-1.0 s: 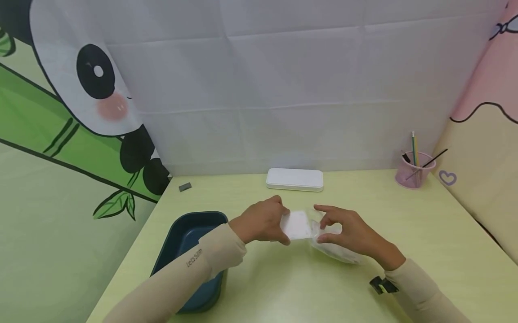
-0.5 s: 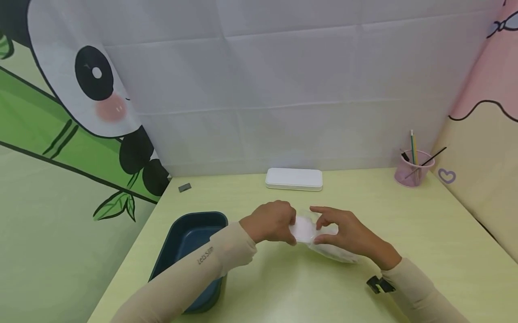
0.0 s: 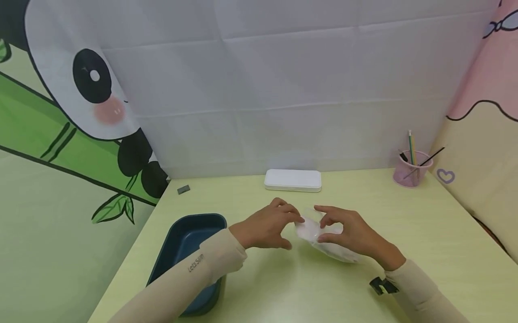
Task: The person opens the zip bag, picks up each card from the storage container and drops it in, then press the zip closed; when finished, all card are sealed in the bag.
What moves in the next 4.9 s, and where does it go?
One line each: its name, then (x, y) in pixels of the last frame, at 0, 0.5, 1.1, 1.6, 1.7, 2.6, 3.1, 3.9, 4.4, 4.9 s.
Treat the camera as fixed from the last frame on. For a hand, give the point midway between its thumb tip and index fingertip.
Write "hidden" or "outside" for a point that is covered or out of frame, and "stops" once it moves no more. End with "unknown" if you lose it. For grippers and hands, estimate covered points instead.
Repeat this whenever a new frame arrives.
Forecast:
clear plastic zip bag: (330, 242) (331, 241) (324, 242) (316, 235) (313, 229) (305, 224) (301, 223) (296, 221) (306, 280) (304, 255)
left hand: (290, 233) (287, 234) (288, 225) (291, 217) (290, 217) (292, 207) (292, 207) (278, 211) (279, 242) (281, 254)
right hand: (307, 227) (308, 223) (311, 235) (314, 228) (313, 229) (311, 201) (298, 204) (303, 206) (304, 238) (298, 230)

